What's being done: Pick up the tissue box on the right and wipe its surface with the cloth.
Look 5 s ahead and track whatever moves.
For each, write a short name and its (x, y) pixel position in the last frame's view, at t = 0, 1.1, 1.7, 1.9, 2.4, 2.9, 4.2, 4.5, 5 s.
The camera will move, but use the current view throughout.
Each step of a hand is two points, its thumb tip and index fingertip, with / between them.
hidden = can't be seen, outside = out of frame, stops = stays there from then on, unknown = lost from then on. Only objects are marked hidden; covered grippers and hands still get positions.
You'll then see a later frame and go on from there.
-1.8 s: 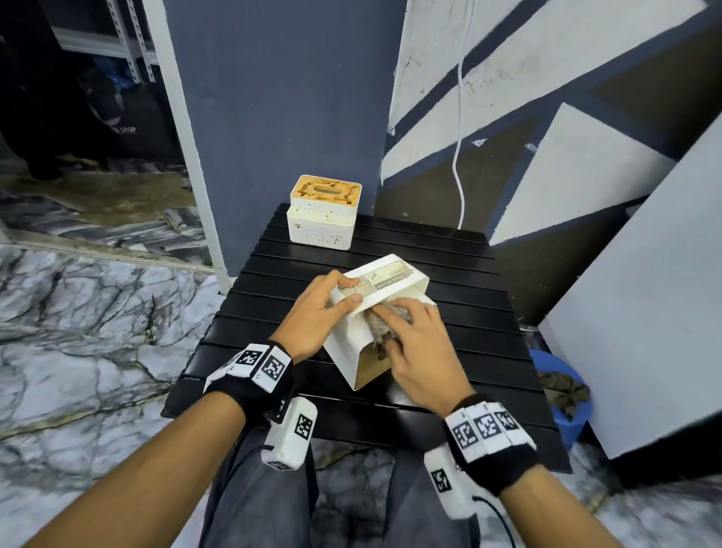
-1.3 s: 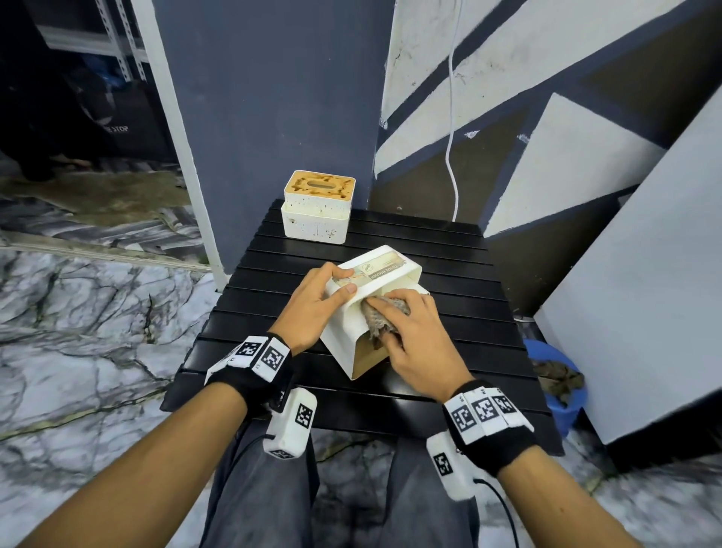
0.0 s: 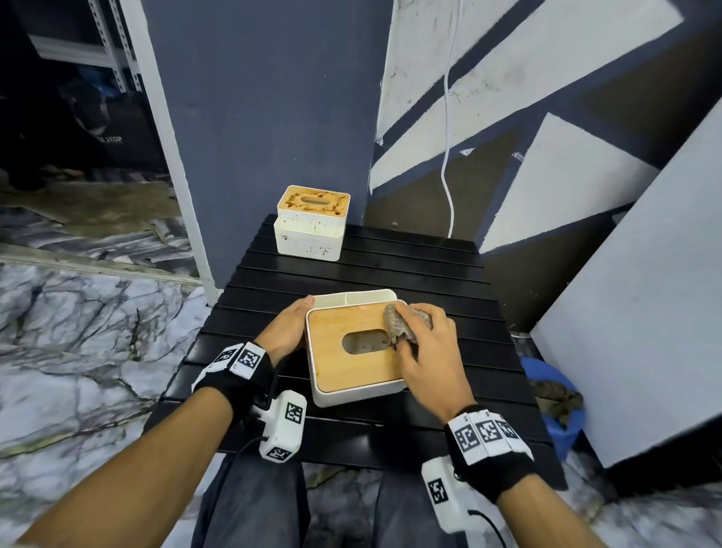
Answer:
white tissue box with plain wooden lid: (358, 347) (366, 354) (363, 358) (363, 359) (361, 361) (362, 354) (355, 334) (343, 329) (338, 325)
gray-brown cloth: (402, 323) (345, 322) (322, 343) (327, 360) (336, 389) (451, 347) (457, 389) stops
left hand: (310, 292)/(330, 305) (335, 401)/(324, 314) (336, 402)/(319, 314) (335, 404)/(320, 313) (333, 406)/(326, 315) (324, 392)/(318, 307) (324, 345)/(308, 315) (333, 346)/(303, 306) (320, 332)/(310, 292)
right hand: (403, 338)/(396, 303) (343, 338)/(343, 301) (330, 349)/(311, 321) (335, 371)/(311, 343) (352, 390)/(313, 377) (462, 351)/(440, 330) (369, 352)/(400, 321) (349, 355)/(358, 336) (368, 358)/(362, 293)

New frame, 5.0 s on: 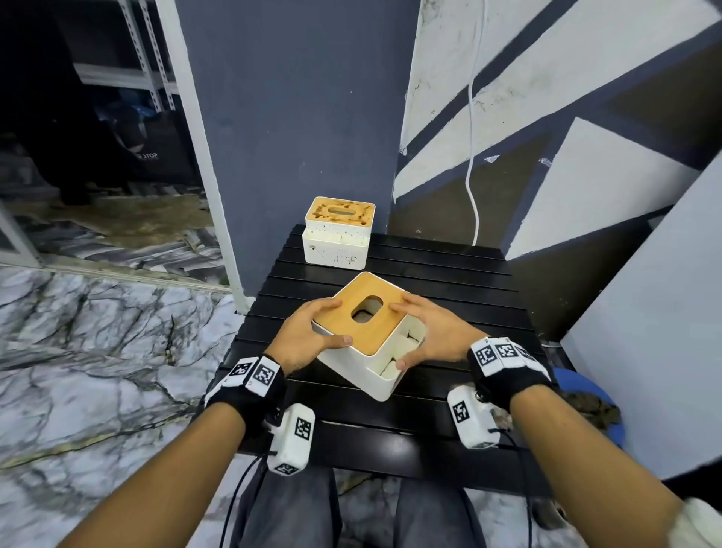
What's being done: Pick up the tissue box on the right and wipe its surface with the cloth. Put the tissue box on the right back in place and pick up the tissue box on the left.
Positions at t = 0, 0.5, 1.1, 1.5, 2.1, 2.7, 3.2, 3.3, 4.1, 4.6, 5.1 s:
white tissue box with plain wooden lid: (368, 333) (375, 328) (377, 334) (391, 329) (444, 292) (470, 262) (472, 250) stops
left hand: (350, 340)/(340, 301) (364, 362)/(346, 320) (346, 369)/(341, 323) (353, 359)/(355, 318) (410, 313)/(416, 281) (445, 277)/(446, 251) (450, 264)/(450, 238) (450, 263)/(450, 237) (433, 248)/(430, 216) (353, 227)/(353, 205) (329, 242)/(312, 209)
right hand: (397, 367)/(391, 302) (381, 366)/(401, 311) (408, 373)/(407, 332) (422, 367)/(423, 328) (478, 322)/(475, 289) (499, 284)/(499, 257) (502, 269)/(502, 244) (501, 268)/(501, 243) (494, 255)/(501, 232) (402, 231)/(408, 211) (354, 245)/(370, 215)

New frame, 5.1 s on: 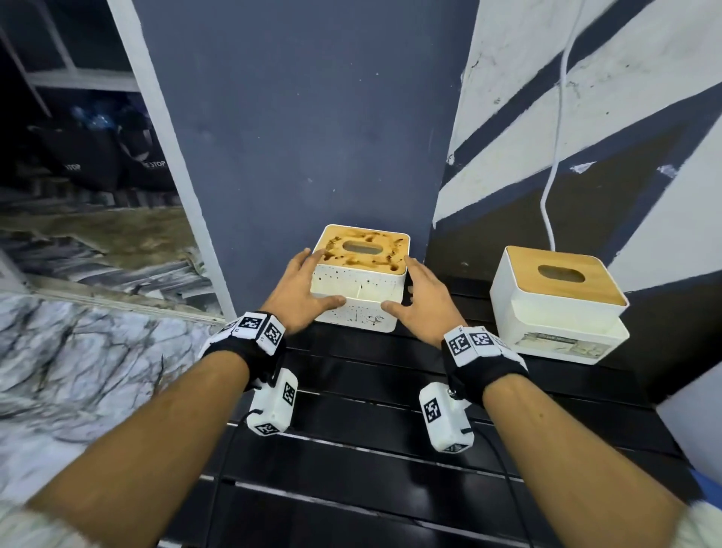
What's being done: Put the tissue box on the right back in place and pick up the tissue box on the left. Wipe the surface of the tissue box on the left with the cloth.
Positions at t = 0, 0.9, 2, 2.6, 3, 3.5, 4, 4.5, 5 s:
speckled white tissue box with wooden lid: (360, 277) (376, 332) (474, 543) outside outside (480, 546) (481, 546) outside outside
gray-brown cloth: outside outside outside outside (629, 473) (526, 510) (514, 442) (503, 416) (518, 477)
left hand: (343, 299)/(319, 248) (342, 365)/(324, 310) outside/(396, 505) outside/(390, 490) (404, 441)/(369, 386) (440, 441)/(398, 381) (433, 442)/(393, 384) (438, 448)/(396, 388) (437, 448)/(398, 389)
right hand: (380, 305)/(404, 257) (408, 373)/(429, 314) outside/(576, 528) outside (630, 532)/(640, 446) outside/(535, 483) (531, 479)/(520, 417) (521, 451)/(514, 390) (533, 515)/(523, 448)

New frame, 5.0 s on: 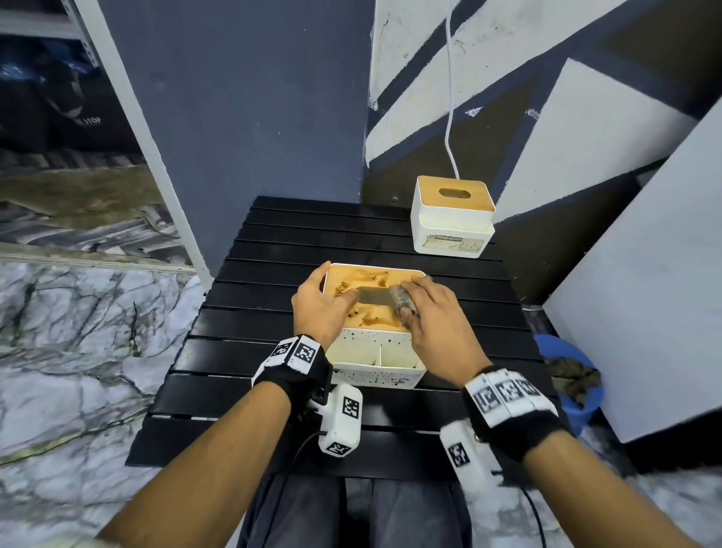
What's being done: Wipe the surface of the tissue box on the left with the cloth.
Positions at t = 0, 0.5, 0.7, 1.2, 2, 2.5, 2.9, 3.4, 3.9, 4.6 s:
speckled white tissue box with wooden lid: (375, 324) (376, 324) (376, 325) (374, 324) (366, 324) (364, 338) stops
gray-brown cloth: (404, 302) (404, 313) (399, 290) (403, 315) (413, 290) (393, 348) (378, 276) (384, 334) (387, 322) (390, 282)
left hand: (354, 290)/(330, 262) (354, 288)/(330, 262) (352, 292)/(331, 263) (357, 289)/(330, 262) (339, 291)/(303, 271) (364, 306)/(338, 279) (357, 306)/(327, 274) (357, 306)/(330, 276) (358, 307)/(334, 280) (365, 305)/(337, 274)
right hand: (405, 310)/(404, 281) (405, 321)/(405, 290) (405, 301)/(402, 271) (404, 328)/(401, 293) (402, 295)/(418, 272) (391, 356)/(391, 316) (384, 287)/(383, 259) (391, 351)/(385, 311) (389, 336)/(384, 299) (387, 292)/(381, 268)

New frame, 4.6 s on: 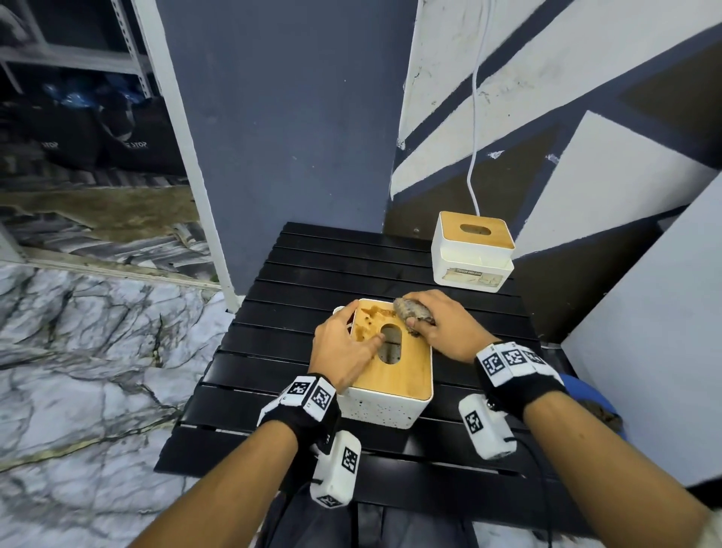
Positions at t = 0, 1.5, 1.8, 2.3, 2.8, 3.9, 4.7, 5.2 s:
speckled white tissue box with wooden lid: (385, 363) (390, 373) (391, 376) (393, 379) (393, 378) (387, 375) stops
gray-brown cloth: (413, 312) (419, 334) (426, 345) (425, 339) (431, 396) (433, 336) (412, 394) (399, 348)
left hand: (388, 332)/(362, 301) (373, 351)/(363, 317) (377, 350)/(364, 317) (377, 352)/(363, 320) (376, 349)/(360, 320) (360, 382)/(325, 343) (379, 340)/(351, 308) (379, 341)/(349, 307)
right hand: (409, 321)/(404, 297) (423, 343)/(420, 315) (429, 358)/(427, 327) (430, 350)/(426, 321) (432, 414)/(425, 373) (433, 343)/(438, 321) (414, 409)/(407, 361) (405, 361)/(400, 326)

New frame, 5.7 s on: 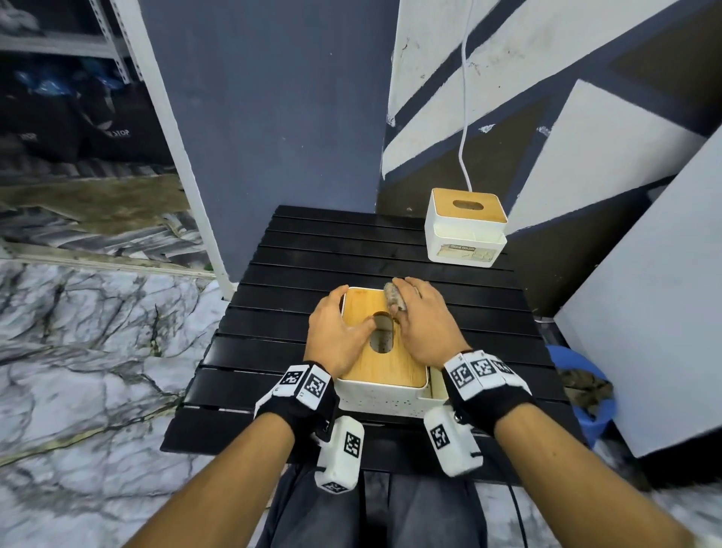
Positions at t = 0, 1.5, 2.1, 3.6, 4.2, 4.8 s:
speckled white tissue box with wooden lid: (386, 351) (388, 352) (393, 352) (384, 321) stops
gray-brown cloth: (395, 298) (396, 312) (400, 290) (421, 327) (409, 301) (409, 275)
left hand: (373, 317)/(346, 283) (372, 316)/(344, 283) (404, 303)/(385, 297) (362, 266)/(365, 244) stops
right hand: (396, 306)/(397, 277) (397, 322)/(394, 293) (396, 297)/(393, 279) (419, 335)/(417, 300) (408, 308)/(404, 279) (407, 281)/(406, 257)

